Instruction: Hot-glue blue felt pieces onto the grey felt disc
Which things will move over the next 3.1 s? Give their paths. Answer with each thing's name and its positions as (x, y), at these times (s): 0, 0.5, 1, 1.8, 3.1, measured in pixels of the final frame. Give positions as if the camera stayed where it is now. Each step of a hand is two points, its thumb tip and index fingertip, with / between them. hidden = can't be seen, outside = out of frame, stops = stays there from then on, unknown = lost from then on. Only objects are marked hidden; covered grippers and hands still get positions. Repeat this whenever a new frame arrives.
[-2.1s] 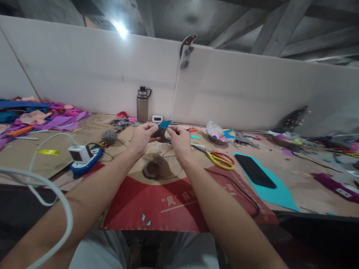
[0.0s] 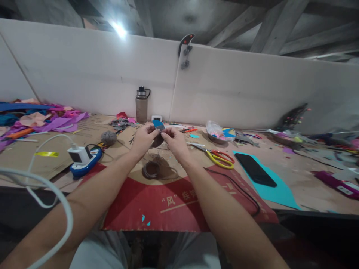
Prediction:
grey felt crescent with blue tip: (158, 133) (150, 124) (145, 120) (140, 117) (165, 134)
left hand: (160, 130)/(162, 128) (149, 122)/(147, 122) (144, 117)/(141, 118) (142, 117)/(142, 117) (167, 132)/(166, 132)
right hand: (162, 133)/(162, 134) (154, 140)/(151, 139) (148, 147)/(145, 148) (166, 137)/(167, 136) (170, 128)/(168, 130)

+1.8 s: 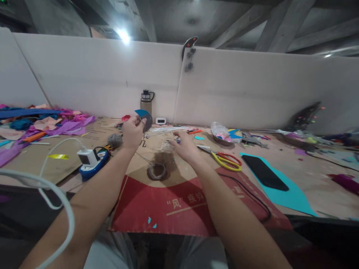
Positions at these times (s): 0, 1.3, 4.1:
grey felt crescent with blue tip: (145, 120) (170, 136) (152, 126)
left hand: (147, 120)/(147, 119) (172, 134)/(171, 134) (148, 123)/(147, 121)
right hand: (170, 139)/(172, 137) (175, 130)/(172, 132) unknown

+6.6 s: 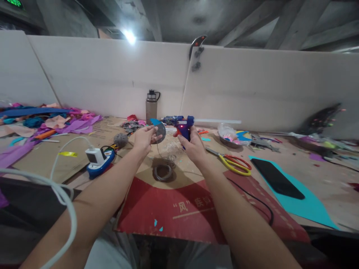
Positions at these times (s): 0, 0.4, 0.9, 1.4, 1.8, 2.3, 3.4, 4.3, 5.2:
grey felt crescent with blue tip: (159, 131) (159, 131) (160, 130) (160, 129) (160, 129) (160, 128) (167, 127) (171, 135) (174, 135)
blue hot glue gun: (183, 126) (177, 127) (177, 128) (179, 127) (180, 126) (182, 126) (204, 148) (204, 148) hidden
left hand: (158, 127)/(156, 128) (160, 127)/(157, 128) (161, 127)/(158, 128) (160, 127)/(158, 128) (159, 127)/(159, 127) (160, 126)/(159, 126) (166, 128)/(164, 126) (170, 131)/(169, 131) (172, 133)/(173, 131)
right hand: (179, 135)/(179, 127) (176, 138)/(176, 130) (176, 138)/(175, 128) (177, 137)/(178, 124) (178, 137)/(179, 123) (180, 135)/(180, 122) (165, 133)/(170, 131) (178, 132)/(178, 132) (181, 131)/(180, 131)

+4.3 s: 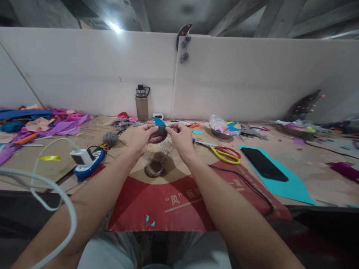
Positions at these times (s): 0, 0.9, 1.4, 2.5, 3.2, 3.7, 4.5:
grey felt crescent with blue tip: (160, 131) (163, 131) (165, 134) (165, 136) (166, 138) (161, 136) (163, 137)
left hand: (159, 127)/(158, 127) (161, 129)/(162, 126) (163, 131)/(166, 130) (162, 133)/(164, 134) (164, 127)/(168, 130) (163, 127)/(162, 127) (164, 126)/(164, 128)
right hand: (167, 127)/(167, 128) (170, 126)/(169, 127) (168, 133)/(172, 133) (165, 136)/(169, 135) (166, 131)/(169, 130) (167, 128)/(173, 124) (168, 129)/(171, 132)

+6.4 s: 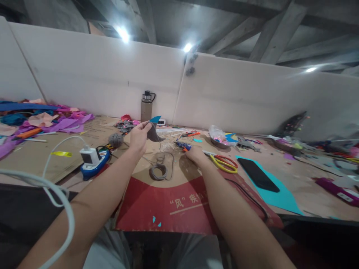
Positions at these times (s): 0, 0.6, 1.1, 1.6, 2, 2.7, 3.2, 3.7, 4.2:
grey felt crescent with blue tip: (153, 129) (152, 133) (154, 135) (155, 135) (154, 134) (154, 133) (154, 131) (155, 132) (166, 141)
blue hot glue gun: (184, 146) (182, 127) (176, 129) (176, 129) (176, 129) (176, 129) (178, 128) (186, 140) (192, 150)
left hand: (153, 123)/(152, 122) (153, 126)/(153, 125) (155, 127)/(155, 126) (156, 127)/(155, 126) (154, 126)/(155, 125) (155, 126)/(155, 124) (154, 123)/(154, 122) (156, 125)/(155, 123) (167, 131)/(168, 129)
right hand: (186, 152)/(186, 153) (176, 137)/(176, 130) (173, 139)/(172, 132) (173, 140)/(172, 131) (174, 140)/(173, 132) stops

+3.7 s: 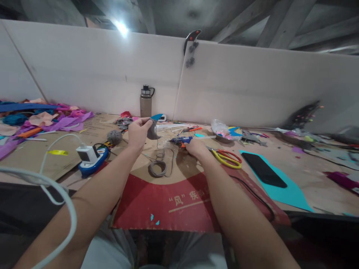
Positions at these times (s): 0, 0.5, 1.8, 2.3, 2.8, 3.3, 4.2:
grey felt crescent with blue tip: (153, 128) (164, 137) (169, 134) (168, 136) (167, 135) (170, 135) (165, 133)
blue hot glue gun: (184, 135) (192, 146) (192, 146) hidden hidden hidden hidden
left hand: (153, 120)/(153, 119) (165, 126)/(166, 125) (167, 127)/(167, 126) (168, 127)/(164, 128) (171, 131)/(169, 129) (173, 131)/(172, 129) (164, 127)/(162, 127)

